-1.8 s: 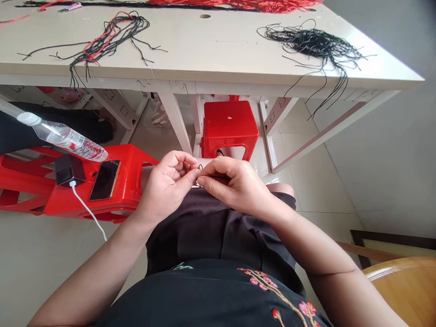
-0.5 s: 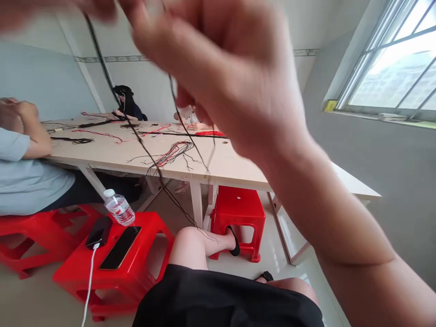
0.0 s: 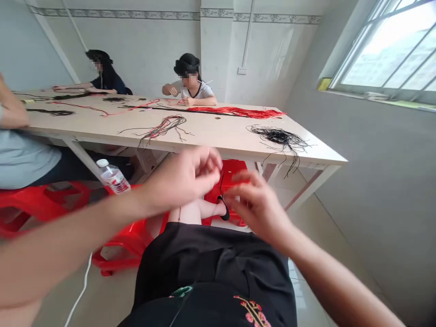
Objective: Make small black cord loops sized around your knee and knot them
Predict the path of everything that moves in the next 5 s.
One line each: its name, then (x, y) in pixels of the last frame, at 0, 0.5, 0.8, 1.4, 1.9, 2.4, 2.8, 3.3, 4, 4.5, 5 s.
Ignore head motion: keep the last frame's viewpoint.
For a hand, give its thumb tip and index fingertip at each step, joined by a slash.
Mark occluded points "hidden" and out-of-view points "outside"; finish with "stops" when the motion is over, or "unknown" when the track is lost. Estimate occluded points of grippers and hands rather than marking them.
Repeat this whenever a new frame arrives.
thin black cord: (221, 180) (218, 200) (220, 201) (223, 205) (222, 208) (220, 204) (226, 211) (226, 207) (221, 206) (219, 211) (218, 211)
left hand: (221, 187)/(217, 184) (220, 195)/(214, 191) (222, 200)/(217, 197) (222, 202)/(216, 201) (223, 206)/(215, 204) (220, 204)/(212, 201) (225, 217)/(218, 208) (223, 207)/(215, 202) (221, 205)/(212, 201) (221, 206)/(211, 205) (221, 207)/(212, 206)
right hand: (227, 196)/(225, 200) (220, 212)/(217, 214) (221, 205)/(222, 206) (220, 195)/(226, 202) (220, 199)/(225, 206) (222, 214)/(225, 210) (227, 202)/(227, 205) (228, 203)/(226, 209) (222, 206)/(223, 214) (219, 211)/(226, 209) (221, 214)/(215, 209)

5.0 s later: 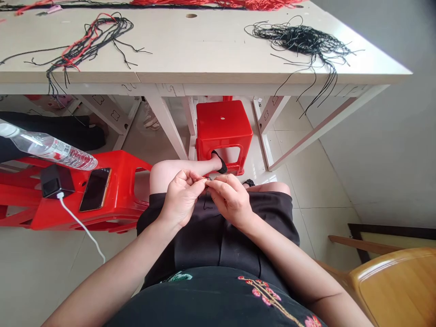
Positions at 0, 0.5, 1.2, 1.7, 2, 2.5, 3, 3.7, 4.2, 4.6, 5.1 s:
thin black cord: (206, 185) (210, 183) (210, 171) (209, 175) (219, 188) (212, 178) (208, 176) (209, 175) (212, 180) stops
left hand: (211, 180)/(197, 180) (211, 179)/(197, 178) (206, 172)/(192, 169) (203, 177)/(191, 172) (215, 194)/(204, 187) (207, 179)/(194, 173) (206, 178)/(195, 174) (208, 176)/(194, 174) (211, 178)/(197, 176) (207, 176)/(196, 175) (207, 176)/(197, 175)
right hand: (213, 189)/(202, 185) (216, 185)/(210, 181) (222, 180)/(224, 168) (225, 183)/(219, 181) (218, 174)/(216, 175) (217, 173)/(211, 178) (209, 181)/(211, 179) (207, 185)/(211, 182) (219, 181)/(218, 187) (220, 181)/(222, 185) (223, 183)/(219, 180)

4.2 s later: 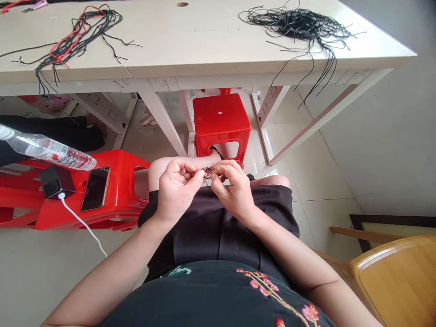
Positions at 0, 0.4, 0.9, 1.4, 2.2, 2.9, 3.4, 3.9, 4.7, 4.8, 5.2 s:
thin black cord: (207, 174) (208, 174) (209, 175) (211, 173) (211, 177) (208, 181) (208, 171) (211, 179) (213, 184) (214, 185) (205, 174)
left hand: (205, 172)/(192, 171) (202, 170)/(191, 170) (202, 171)/(192, 170) (203, 170)/(194, 170) (196, 167)/(188, 168) (199, 166)/(190, 165) (211, 172)/(197, 169) (210, 175)/(198, 171) (216, 189)/(205, 178) (217, 190)/(205, 180) (204, 175)/(189, 170)
right hand: (214, 175)/(213, 182) (215, 175)/(218, 179) (219, 177)/(215, 174) (222, 176)/(219, 175) (235, 197)/(232, 199) (219, 218)/(220, 222) (210, 181)/(209, 184) (207, 170)/(207, 175) (205, 172)/(209, 177) (206, 168)/(211, 173) (211, 187)/(214, 182)

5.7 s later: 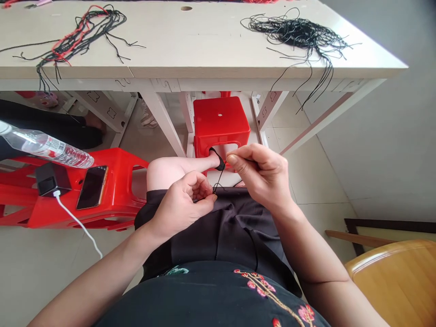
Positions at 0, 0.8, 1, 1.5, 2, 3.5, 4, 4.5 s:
thin black cord: (217, 184) (212, 186) (214, 188) (214, 170) (210, 182) (208, 185) (214, 180) (211, 182)
left hand: (217, 197)/(209, 191) (214, 195)/(199, 188) (214, 196)/(200, 187) (217, 193)/(207, 178) (216, 188)/(204, 176) (210, 194)/(201, 177) (216, 196)/(208, 177) (212, 182)/(209, 173)
right hand: (229, 160)/(229, 168) (216, 184)/(207, 181) (216, 182)/(217, 187) (223, 173)/(220, 169) (216, 187)/(216, 191) (213, 185)/(210, 189) (219, 169)/(214, 167) (214, 185)/(210, 183)

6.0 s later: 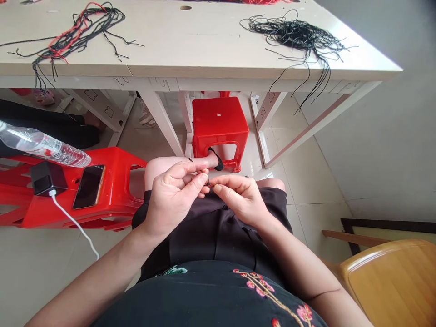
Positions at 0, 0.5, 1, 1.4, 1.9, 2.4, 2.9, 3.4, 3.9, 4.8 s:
left hand: (208, 175)/(207, 166) (208, 180)/(211, 165) (212, 184)/(208, 159) (206, 185)/(206, 171) (204, 191)/(199, 176) (207, 189)/(201, 184) (206, 185)/(195, 181) (208, 191)/(204, 182) (208, 191)/(203, 177) (207, 192)/(214, 178)
right hand: (213, 186)/(206, 187) (209, 188)/(206, 193) (215, 184)/(214, 189) (213, 186)/(210, 188) (213, 190)/(207, 169) (218, 182)/(218, 190) (228, 178)/(230, 191) (216, 193)/(213, 185) (213, 191)/(216, 194) (214, 191)/(217, 198)

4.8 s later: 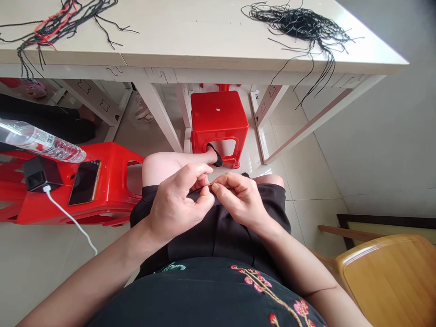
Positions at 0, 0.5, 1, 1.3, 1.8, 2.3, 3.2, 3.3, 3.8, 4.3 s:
thin black cord: (210, 186) (213, 183) (215, 188) (214, 187) (209, 192) (218, 188) (226, 184) (225, 183) (225, 180) (224, 180)
left hand: (206, 189)/(213, 174) (207, 187)/(206, 174) (212, 190)/(213, 174) (211, 191)/(214, 173) (207, 194)/(218, 174) (213, 195)/(229, 174) (223, 189)/(231, 176) (224, 192)/(232, 179) (221, 181)/(214, 168) (222, 179)/(218, 162)
right hand: (213, 187)/(216, 195) (220, 184)/(222, 188) (219, 184)/(222, 193) (217, 185)/(222, 195) (212, 191)/(220, 203) (220, 187)/(226, 198) (228, 182)/(234, 194) (227, 184)/(231, 193) (237, 176)/(239, 179) (232, 173)/(233, 181)

